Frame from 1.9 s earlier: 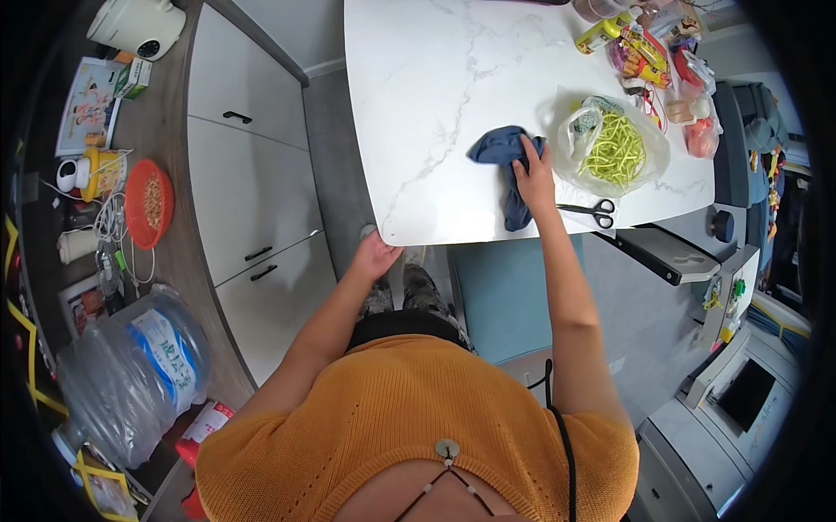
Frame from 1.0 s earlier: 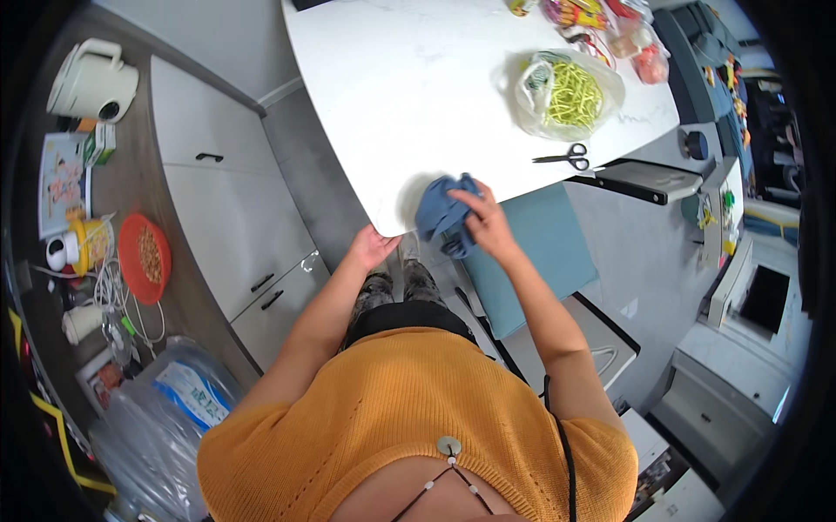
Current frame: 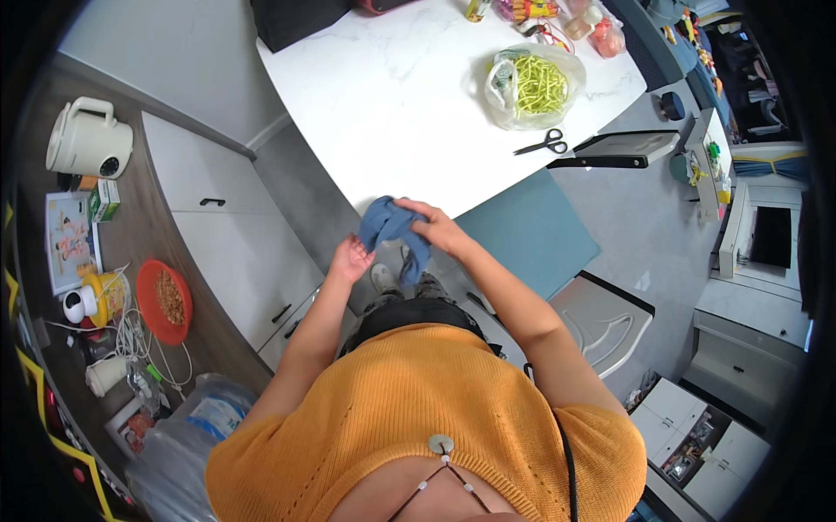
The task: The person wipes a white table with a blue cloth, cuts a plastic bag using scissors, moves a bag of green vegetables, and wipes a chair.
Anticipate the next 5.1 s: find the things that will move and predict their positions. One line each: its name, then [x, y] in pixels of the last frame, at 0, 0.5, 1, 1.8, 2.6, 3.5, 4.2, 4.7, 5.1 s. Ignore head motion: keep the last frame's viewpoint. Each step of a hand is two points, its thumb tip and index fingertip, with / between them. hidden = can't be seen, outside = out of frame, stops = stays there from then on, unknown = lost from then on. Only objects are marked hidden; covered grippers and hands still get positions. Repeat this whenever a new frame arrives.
blue cloth: [395, 231] [433, 192] [439, 205] stops
plastic bag of green beans: [534, 86] [534, 86] [534, 86] [524, 90] [490, 81] [375, 161] [369, 168] stops
black scissors: [545, 144] [545, 144] [545, 144] [545, 144] [545, 144] [545, 144] [534, 150] [536, 130] [567, 157]
left hand: [352, 235]/[360, 234] [363, 195]/[373, 199] [536, 60]/[536, 64] [498, 95]/[459, 81] [438, 66]/[432, 60] [326, 184]/[324, 175] [331, 196]/[309, 182] [328, 196]/[298, 186] [320, 201]/[289, 193]
right hand: [413, 227]/[397, 205] [458, 184]/[455, 164] [548, 152]/[545, 144] [556, 99]/[560, 88] [550, 85]/[549, 73] [440, 164]/[434, 147] [538, 146]/[536, 142] [535, 137]/[540, 135] [559, 152]/[570, 157]

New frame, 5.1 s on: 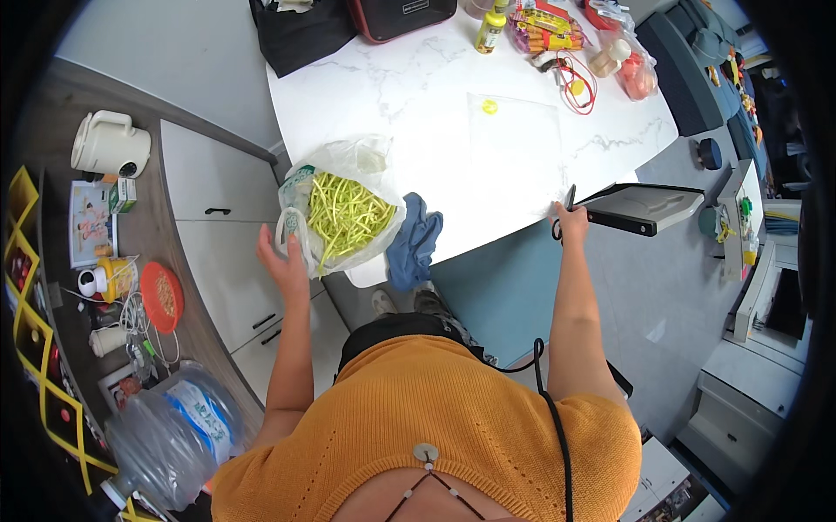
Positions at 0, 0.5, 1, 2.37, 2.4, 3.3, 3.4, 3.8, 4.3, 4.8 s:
black scissors: [566, 213] [586, 193] [558, 263] [557, 249] [561, 248] [517, 186] [509, 184] [492, 183] [498, 176] [422, 172]
clear plastic zip bag: [515, 153] [537, 162] [507, 190] [488, 233] [490, 234] [413, 170] [402, 168] [401, 160] [397, 151] [327, 176]
left hand: [290, 239]/[265, 227] [293, 262]/[268, 250] [360, 289]/[356, 274] [457, 268]/[461, 246] [457, 269]/[461, 247] [380, 253]/[389, 237] [373, 250]/[381, 234] [381, 239]/[390, 232] [382, 230]/[391, 226] [361, 235]/[385, 230]
right hand: [560, 205]/[572, 211] [579, 190]/[587, 186] [563, 232]/[562, 237] [560, 221]/[563, 224] [564, 220]/[566, 223] [507, 149]/[513, 142] [500, 145]/[506, 137] [480, 127]/[482, 118] [480, 115]/[484, 104] [402, 115]/[406, 106]

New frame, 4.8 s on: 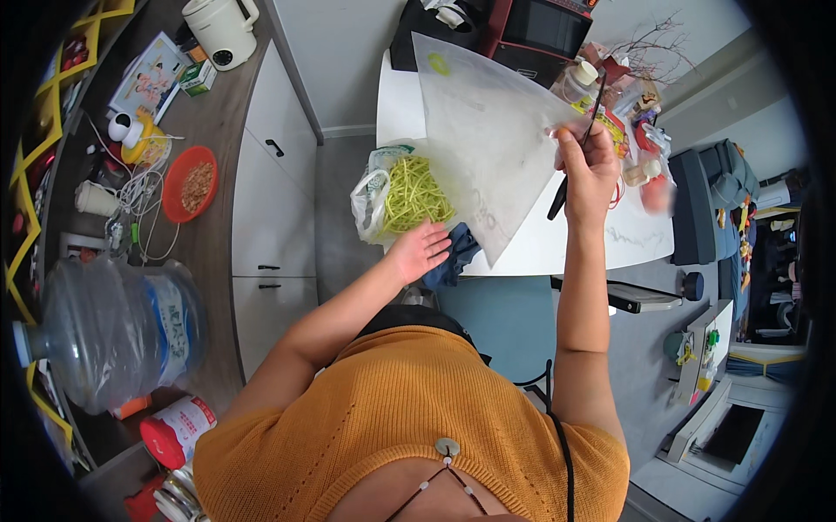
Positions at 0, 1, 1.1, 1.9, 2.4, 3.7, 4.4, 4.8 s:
plastic bag of green beans: [408, 193] [408, 193] [408, 193] [400, 199] [394, 204] [430, 149] [430, 142] [430, 142]
black scissors: [575, 163] [584, 203] [602, 205] [614, 269] [587, 262] [485, 181] [557, 238] [563, 237]
clear plastic zip bag: [490, 144] [504, 154] [516, 151] [587, 232] [576, 229] [587, 229] stops
left hand: [429, 219]/[444, 226] [445, 224]/[449, 223] [444, 223]/[448, 221] [354, 210]/[332, 197] [359, 215]/[349, 207] [383, 145]/[387, 136] [368, 149]/[369, 149] [364, 161]/[366, 165]
right hand: [565, 133]/[568, 130] [600, 157]/[602, 158] [612, 166]/[614, 168] [629, 255]/[625, 255] [587, 248]/[590, 245] [478, 157]/[477, 156] [554, 237]/[565, 230] [560, 245]/[568, 233]

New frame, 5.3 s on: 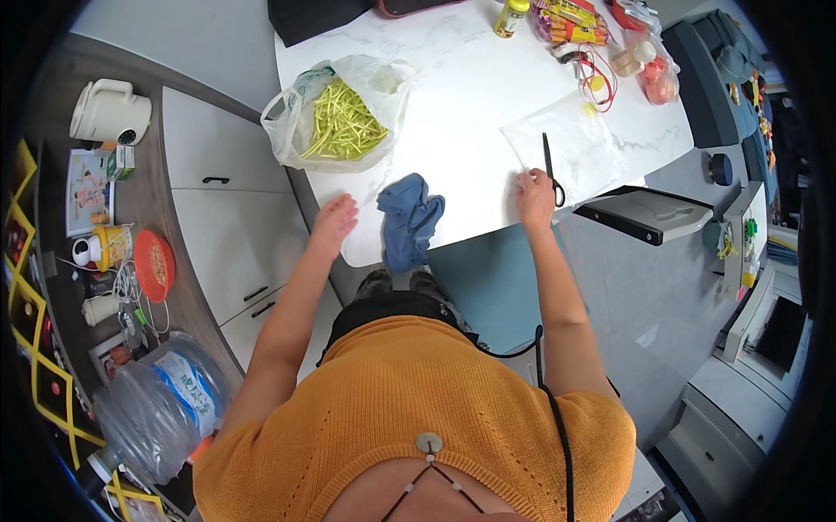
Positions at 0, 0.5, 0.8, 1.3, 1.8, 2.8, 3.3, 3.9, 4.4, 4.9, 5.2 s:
blue cloth: [409, 219] [410, 219] [406, 218] [438, 206] [490, 183] [486, 122] [372, 210] [334, 197] [409, 225] [378, 255] [404, 220]
left hand: [345, 202]/[348, 196] [394, 223]/[391, 217] [389, 217]/[386, 214] [376, 212]/[385, 209] [312, 217]/[311, 214] [326, 237]/[336, 238] [347, 246]/[362, 247] [335, 254]/[350, 253] [340, 254]/[357, 254] [315, 202]/[330, 199] [302, 149]/[317, 138]
right hand: [525, 188]/[526, 171] [536, 184]/[538, 170] [429, 230]/[432, 189] [466, 217]/[458, 192] [493, 202]/[506, 176] [494, 138]/[496, 114] [394, 227]/[379, 206] [351, 209]/[330, 189] [428, 234]/[421, 214] [395, 261]/[383, 242] [415, 225]/[414, 202]

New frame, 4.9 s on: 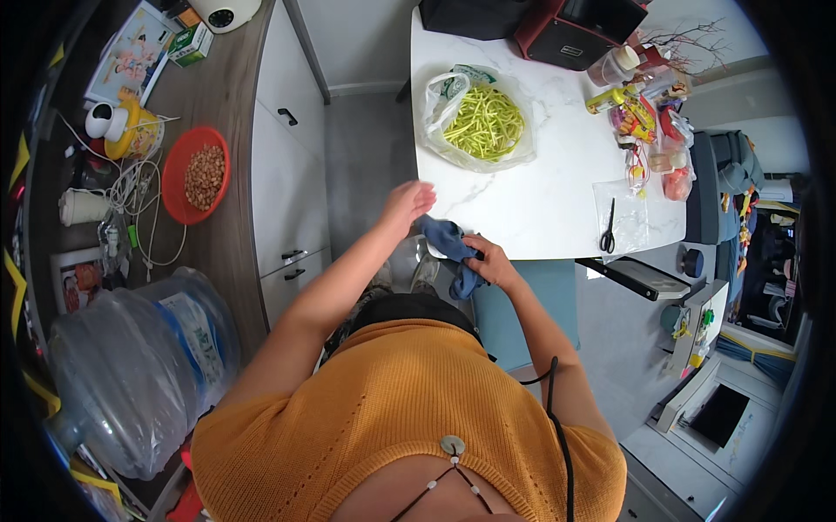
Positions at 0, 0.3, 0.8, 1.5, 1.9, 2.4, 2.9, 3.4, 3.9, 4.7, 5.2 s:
blue cloth: [453, 252] [503, 228] [506, 246] [490, 219] stops
left hand: [420, 182]/[430, 186] [464, 132]/[471, 129] [383, 228]/[375, 220] [368, 290]/[363, 283] [392, 318]/[387, 307] [436, 337]/[434, 325] [469, 374]/[470, 365] [491, 409]/[492, 401] [495, 408]/[497, 402] [484, 421]/[485, 412] [477, 417]/[479, 409]
right hand: [471, 261]/[465, 241] [516, 235]/[517, 216] [518, 253]/[525, 237] [520, 274]/[524, 256] [545, 347]/[543, 335] [560, 418]/[566, 411] [546, 418]/[549, 411] [548, 417]/[548, 408] [560, 405]/[557, 396] [552, 406]/[550, 409] [557, 398]/[553, 401]

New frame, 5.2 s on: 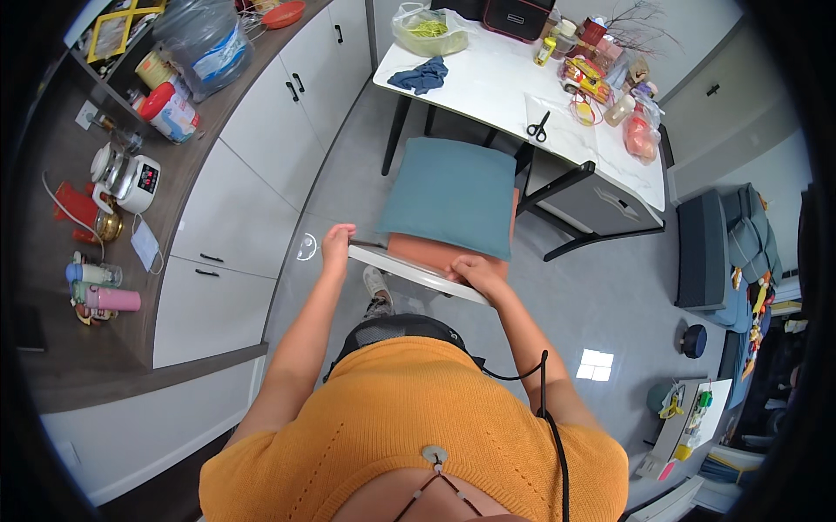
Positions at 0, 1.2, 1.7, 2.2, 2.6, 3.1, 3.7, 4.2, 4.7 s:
chair with teal cushion: [452, 198] [451, 206] [465, 231] [477, 261] [481, 252] stops
left hand: [345, 231]/[352, 226] [374, 252]/[371, 251] [386, 288]/[386, 277] [397, 320]/[401, 312] [311, 301]/[319, 293] [272, 245]/[279, 239] [310, 174]/[314, 171] [349, 136]/[354, 133] [369, 85]/[372, 82]
right hand: [454, 263]/[449, 273] [470, 283]/[468, 297] [479, 322]/[480, 331] [483, 364]/[485, 368] [458, 315]/[462, 308] [355, 260]/[356, 241] [377, 194]/[383, 187] [407, 171]/[410, 170] [426, 96]/[425, 95]

